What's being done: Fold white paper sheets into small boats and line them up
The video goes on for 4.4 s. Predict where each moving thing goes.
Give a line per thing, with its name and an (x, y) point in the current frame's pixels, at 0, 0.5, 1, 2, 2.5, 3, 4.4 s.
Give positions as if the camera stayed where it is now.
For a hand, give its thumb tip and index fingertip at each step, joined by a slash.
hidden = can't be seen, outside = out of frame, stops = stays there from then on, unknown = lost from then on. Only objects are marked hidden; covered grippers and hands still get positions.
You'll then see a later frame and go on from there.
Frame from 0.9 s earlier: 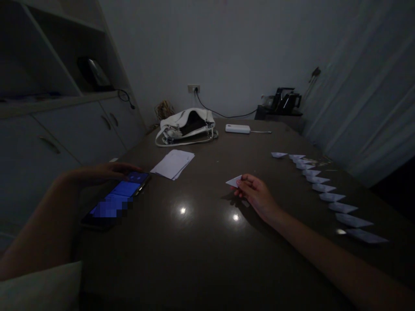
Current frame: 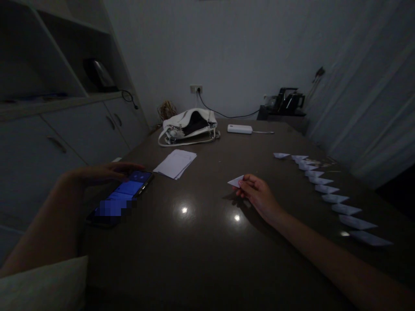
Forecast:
left hand: (132, 180)/(144, 169) (132, 183)/(145, 169) (132, 180)/(145, 169) (135, 181)/(145, 170) (132, 181)/(144, 169) (128, 185)/(143, 167) (151, 161)/(150, 159)

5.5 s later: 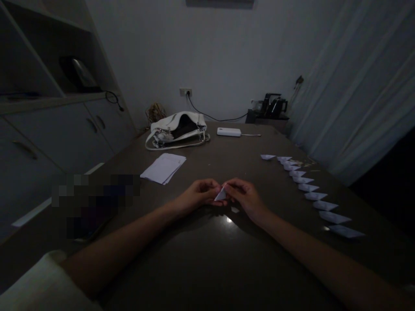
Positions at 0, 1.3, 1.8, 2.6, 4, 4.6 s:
folded white paper boat: (221, 195) (226, 193) (219, 186) (220, 195) (222, 194) (224, 191)
left hand: (223, 189)/(223, 193) (224, 199)/(226, 189) (223, 188)/(219, 189) (223, 190)/(218, 197) (222, 189)/(220, 195) (223, 192)/(221, 195)
right hand: (224, 186)/(223, 188) (222, 193)/(228, 189) (223, 189)/(221, 190) (221, 192)/(222, 200) (219, 197)/(222, 204) (220, 197)/(222, 205)

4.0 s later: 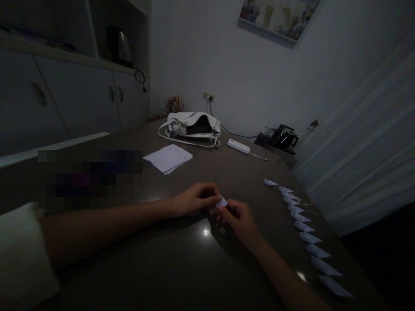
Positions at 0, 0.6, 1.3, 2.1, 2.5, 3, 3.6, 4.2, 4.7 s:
folded white paper boat: (222, 203) (225, 201) (223, 201) (223, 200) (225, 195) (222, 201) (223, 200) stops
left hand: (225, 198)/(220, 203) (224, 202)/(221, 204) (223, 202)/(219, 202) (221, 196)/(219, 197) (219, 193)/(217, 194) (220, 207)/(221, 203) (220, 207)/(221, 203) (221, 206)/(216, 204) (221, 204)/(222, 202)
right hand: (219, 206)/(218, 213) (220, 206)/(218, 215) (224, 202)/(223, 202) (228, 199)/(230, 199) (234, 195)/(234, 196) (229, 197)/(230, 198) (230, 198)/(231, 199) (223, 203)/(225, 195) (222, 203)/(223, 195)

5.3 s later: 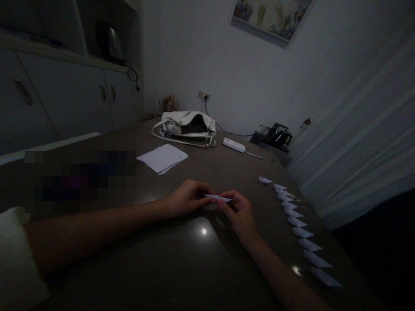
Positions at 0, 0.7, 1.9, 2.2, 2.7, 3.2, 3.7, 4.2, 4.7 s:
left hand: (215, 201)/(215, 201) (219, 201)/(214, 205) (222, 203)/(211, 214) (221, 203)/(211, 214) (221, 201)/(211, 216) (218, 199)/(210, 210) (219, 200)/(218, 203) (217, 202)/(215, 199) (218, 204)/(215, 201)
right hand: (218, 201)/(220, 199) (218, 199)/(218, 206) (227, 193)/(224, 212) (227, 194)/(221, 209) (218, 199)/(218, 210) (227, 191)/(221, 202) (224, 195)/(217, 194) (218, 200)/(217, 194) (216, 202)/(217, 198)

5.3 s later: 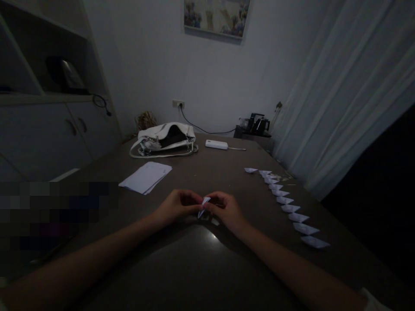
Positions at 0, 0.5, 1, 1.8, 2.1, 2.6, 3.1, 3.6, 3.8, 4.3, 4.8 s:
left hand: (205, 208)/(204, 204) (205, 210)/(202, 206) (205, 210)/(202, 207) (205, 209)/(203, 206) (205, 210)/(202, 206) (205, 209)/(199, 205) (204, 207)/(201, 204) (203, 205)/(202, 200) (202, 204)/(198, 199) (203, 198)/(202, 203) (204, 205)/(202, 209)

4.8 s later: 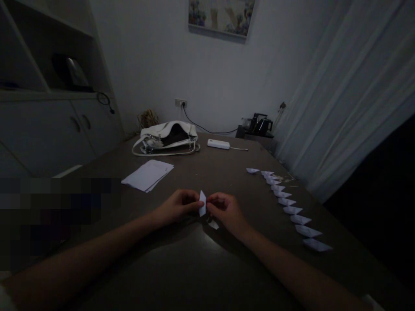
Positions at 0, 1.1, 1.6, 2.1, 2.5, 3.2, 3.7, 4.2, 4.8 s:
left hand: (206, 204)/(204, 208) (208, 211)/(206, 213) (205, 203)/(202, 198) (205, 204)/(205, 199) (204, 206)/(205, 199) (204, 206)/(203, 194) (202, 205)/(203, 194) (204, 205)/(202, 200) (203, 205)/(202, 200)
right hand: (205, 205)/(205, 203) (206, 205)/(206, 201) (204, 205)/(207, 199) (206, 204)/(210, 196) (206, 204)/(210, 195) (205, 206)/(203, 203) stops

